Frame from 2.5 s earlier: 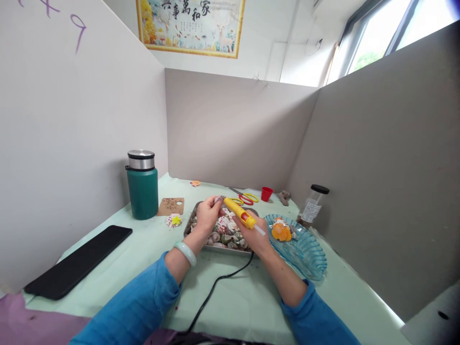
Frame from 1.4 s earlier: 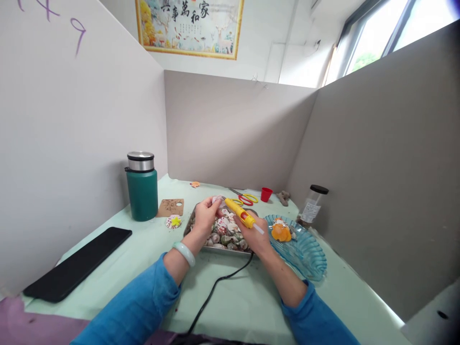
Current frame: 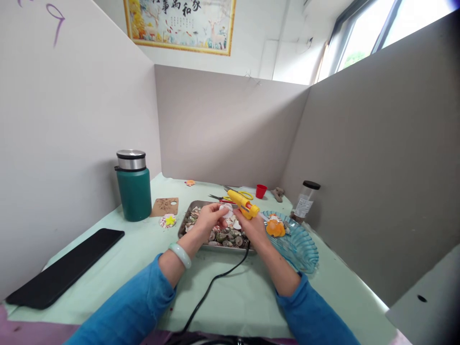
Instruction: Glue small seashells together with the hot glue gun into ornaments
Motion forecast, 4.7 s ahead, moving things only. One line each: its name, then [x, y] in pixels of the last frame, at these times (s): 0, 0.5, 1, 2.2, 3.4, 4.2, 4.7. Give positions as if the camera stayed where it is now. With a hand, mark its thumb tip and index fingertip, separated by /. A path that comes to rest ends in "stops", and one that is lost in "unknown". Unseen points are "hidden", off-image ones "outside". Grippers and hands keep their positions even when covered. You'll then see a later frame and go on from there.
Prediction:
yellow hot glue gun: [244, 202] [245, 203] [245, 203] [236, 210] stops
small white seashell ornament: [225, 209] [226, 209] [228, 211] [213, 200] stops
left hand: [231, 209]/[228, 212] [232, 208]/[229, 212] [233, 207]/[230, 213] [220, 198]/[220, 204] [215, 197]/[217, 197] stops

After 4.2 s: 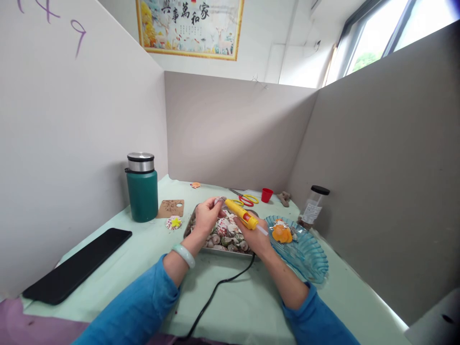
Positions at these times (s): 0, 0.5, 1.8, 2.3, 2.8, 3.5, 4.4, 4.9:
yellow hot glue gun: [241, 214] [241, 214] [254, 206] stops
small white seashell ornament: [219, 200] [218, 202] [232, 210] stops
left hand: [223, 200]/[224, 204] [222, 201]/[224, 201] [236, 211]/[235, 213] [238, 211]/[235, 215] [238, 212]/[236, 214] [232, 204]/[233, 212] stops
right hand: [235, 218]/[239, 221] [235, 219]/[239, 223] [244, 211]/[243, 217] stops

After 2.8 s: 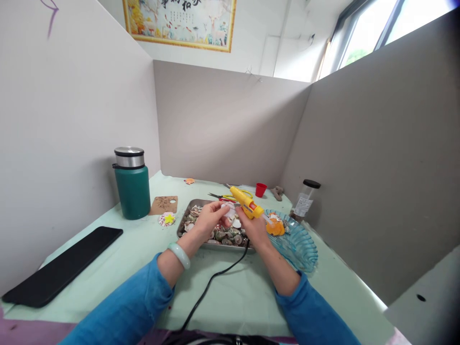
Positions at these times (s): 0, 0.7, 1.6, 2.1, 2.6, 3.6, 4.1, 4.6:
yellow hot glue gun: [247, 202] [246, 203] [245, 204] [246, 202] [240, 206] [235, 207] stops
small white seashell ornament: [227, 208] [226, 207] [226, 208] [226, 208] [214, 198] stops
left hand: [232, 207]/[230, 209] [226, 199]/[227, 207] [226, 198]/[227, 209] [225, 197]/[226, 209] [216, 194]/[215, 197] [213, 193]/[212, 198] [216, 195]/[214, 201] [219, 197]/[218, 202]

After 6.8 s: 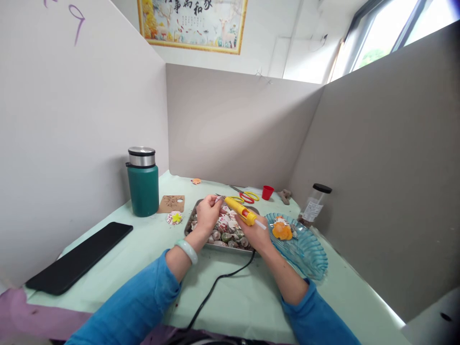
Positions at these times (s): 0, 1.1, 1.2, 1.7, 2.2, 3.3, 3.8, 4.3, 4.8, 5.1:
yellow hot glue gun: [241, 211] [241, 211] [242, 210] [243, 211] [242, 211] [243, 209] [243, 209] [247, 207] stops
small white seashell ornament: [218, 199] [218, 199] [219, 199] [219, 199] [219, 199] [219, 198] [218, 197] [225, 202] [230, 206] [232, 207]
left hand: [224, 199]/[221, 202] [225, 198]/[222, 202] [225, 198]/[221, 202] [225, 197]/[221, 201] [225, 198]/[221, 202] [223, 195]/[219, 198] [222, 195]/[218, 197] [228, 200]/[223, 201] [236, 205]/[231, 206] [237, 206]/[231, 209]

